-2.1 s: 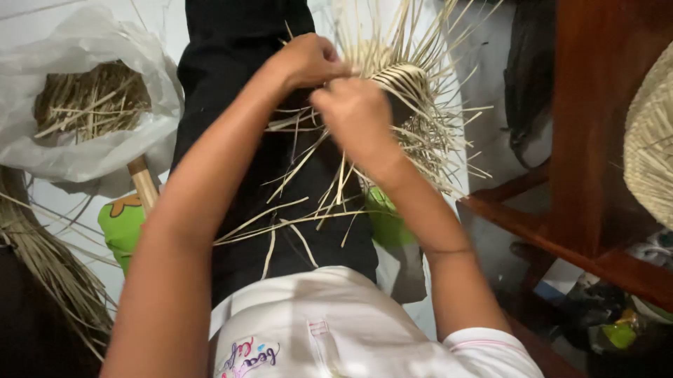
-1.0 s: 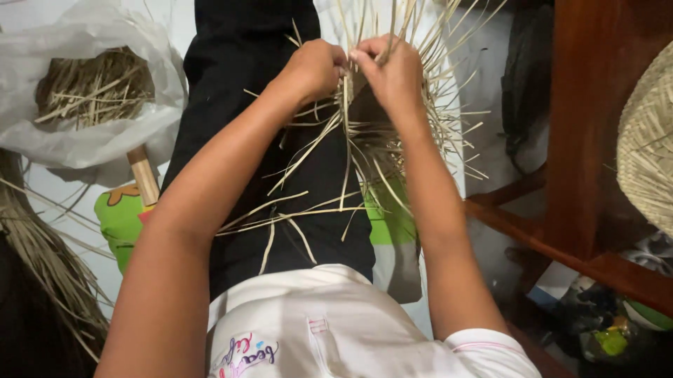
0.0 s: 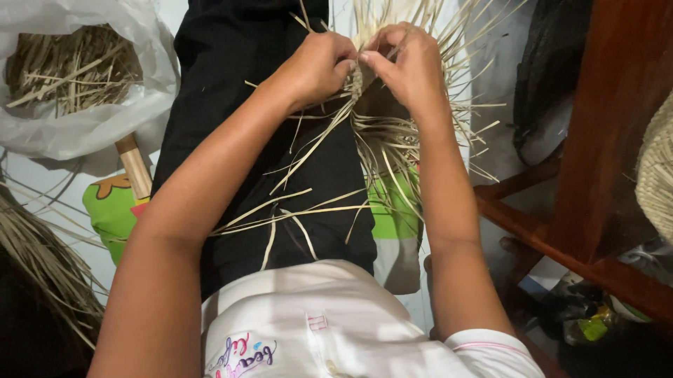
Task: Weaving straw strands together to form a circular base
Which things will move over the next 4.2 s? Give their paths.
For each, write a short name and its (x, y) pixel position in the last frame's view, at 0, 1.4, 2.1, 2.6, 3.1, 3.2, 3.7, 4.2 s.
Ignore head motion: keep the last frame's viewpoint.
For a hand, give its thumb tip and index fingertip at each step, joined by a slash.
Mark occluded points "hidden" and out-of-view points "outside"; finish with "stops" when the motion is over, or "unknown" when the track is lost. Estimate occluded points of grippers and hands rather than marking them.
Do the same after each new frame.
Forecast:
partly woven straw piece: (381, 79) (399, 81) (410, 79) (413, 79) (412, 76) stops
left hand: (353, 64)/(350, 69) (370, 61)/(364, 65) (377, 61)/(374, 71) (379, 61)/(377, 65) (380, 61)/(371, 69) (382, 61)/(368, 65) (383, 61)/(374, 66) (377, 64)/(363, 63)
right hand: (365, 56)/(368, 53) (379, 62)/(377, 58) (382, 78)/(390, 71) (392, 61)/(402, 66) (403, 41)/(416, 42) (405, 42)/(416, 46) (404, 48)/(416, 54) (416, 86)/(413, 79)

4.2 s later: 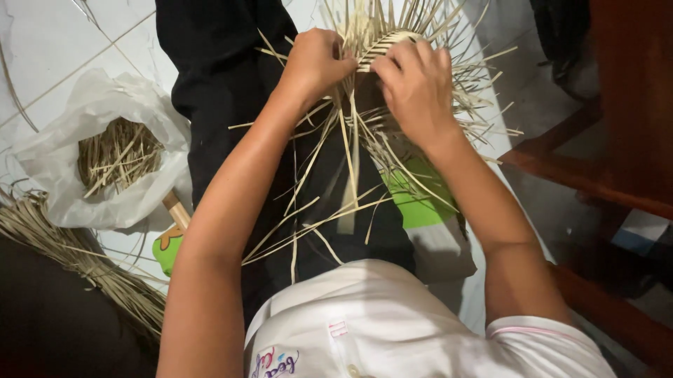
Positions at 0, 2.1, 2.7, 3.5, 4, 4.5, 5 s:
long straw strand: (318, 225) (318, 225) (318, 225) (318, 225) (318, 225) (287, 252) (282, 207)
right hand: (386, 71)/(377, 66) (390, 100)/(416, 67) (386, 112)/(405, 86) (500, 170)/(519, 154) (335, 220)/(337, 225) (319, 249)/(321, 246) (326, 183)/(317, 186)

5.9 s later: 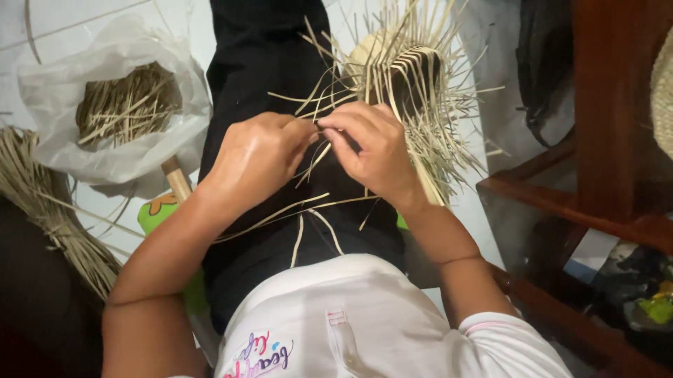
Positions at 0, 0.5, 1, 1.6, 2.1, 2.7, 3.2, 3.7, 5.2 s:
long straw strand: (319, 128) (346, 111) (400, 94) (371, 103) (405, 146) (387, 87) (360, 68) (340, 64) (325, 57)
left hand: (305, 146)/(307, 135) (342, 117)/(337, 122) (387, 132)/(387, 147) (235, 135)/(261, 159) (402, 100)/(405, 116) (338, 73)/(335, 74) (316, 75)/(320, 69) (312, 25)/(313, 6) unknown
right hand: (324, 129)/(319, 124) (358, 106)/(357, 106) (445, 56)/(442, 57) (504, 92)/(501, 89) (393, 103)/(403, 87) (414, 63)/(419, 63) (397, 67)/(403, 70) (382, 72)/(389, 71) (378, 72)/(381, 76)

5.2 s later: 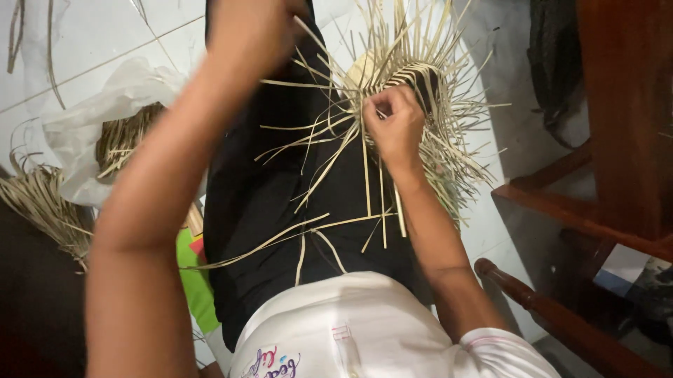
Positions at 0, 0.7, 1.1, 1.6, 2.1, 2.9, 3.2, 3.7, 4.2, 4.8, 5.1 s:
partly woven straw piece: (394, 86) (400, 89) (401, 88) (405, 88) (411, 88) (405, 87) (408, 91) (408, 91) (412, 90) (421, 90) (418, 90)
right hand: (370, 98)/(373, 102) (371, 92)/(378, 97) (373, 91)/(378, 96) (437, 95)/(445, 84) (365, 103)/(364, 81) (365, 74)/(367, 72) (368, 85)/(364, 77) (365, 77)/(366, 75) (365, 94)/(368, 95) (365, 91)/(369, 89) (370, 71)/(371, 70)

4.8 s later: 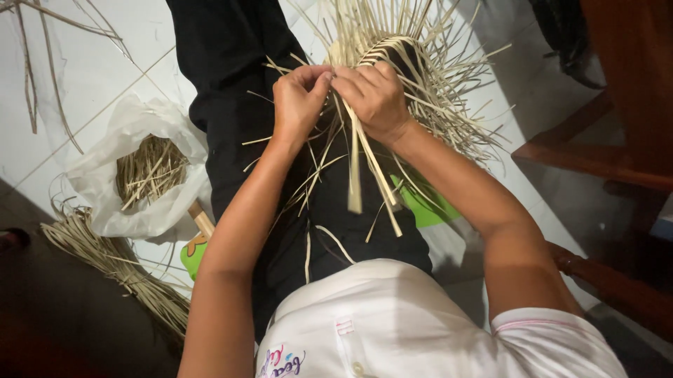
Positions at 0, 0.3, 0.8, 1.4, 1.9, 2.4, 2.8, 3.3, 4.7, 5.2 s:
left hand: (327, 75)/(331, 71) (326, 74)/(333, 70) (328, 72)/(336, 73) (332, 68)/(330, 80) (339, 64)/(341, 71) (345, 62)/(331, 72) (347, 64)/(322, 64) (347, 63)/(332, 72) (355, 60)/(336, 56) (352, 66)/(334, 60)
right hand: (330, 80)/(333, 77) (333, 58)/(333, 56) (337, 65)/(335, 68) (345, 52)/(343, 67) (355, 59)/(347, 70) (357, 73)/(355, 71) (361, 91)/(353, 91) (361, 52)/(364, 56) (376, 101)/(369, 88) (439, 152)/(435, 152)

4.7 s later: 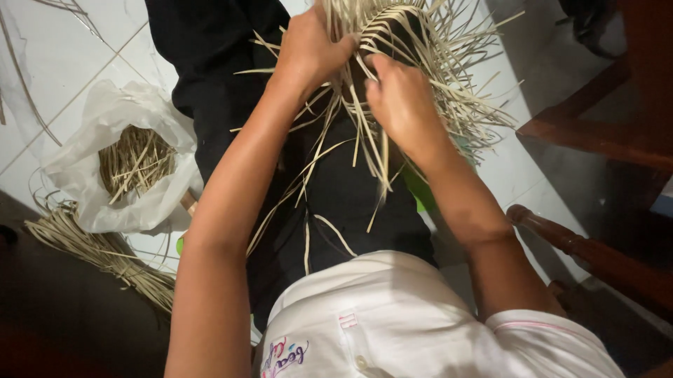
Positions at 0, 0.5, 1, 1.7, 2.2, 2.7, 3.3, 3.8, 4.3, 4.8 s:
partly woven straw piece: (381, 42) (381, 39) (378, 44) (380, 49) (376, 42) (378, 43) (377, 46) (371, 51) (357, 58) (357, 58)
long straw strand: hidden (401, 98) (403, 120) hidden hidden (405, 149) (420, 134) (494, 236) (287, 144) hidden
left hand: (352, 35)/(330, 31) (348, 41)/(328, 34) (350, 42)/(331, 22) (349, 44)/(336, 38) (348, 43)/(332, 40) (352, 44)/(337, 43) (351, 45)/(333, 41) (343, 34)/outside (295, 156)/(295, 150) (75, 213)/(56, 206)
right hand: (376, 83)/(368, 68) (446, 141)/(442, 141) (448, 187)/(454, 189) (428, 100)/(434, 113) (472, 72)/(472, 82) (445, 190)/(421, 190) (417, 126)/(411, 143) outside (308, 38)/(291, 32) outside

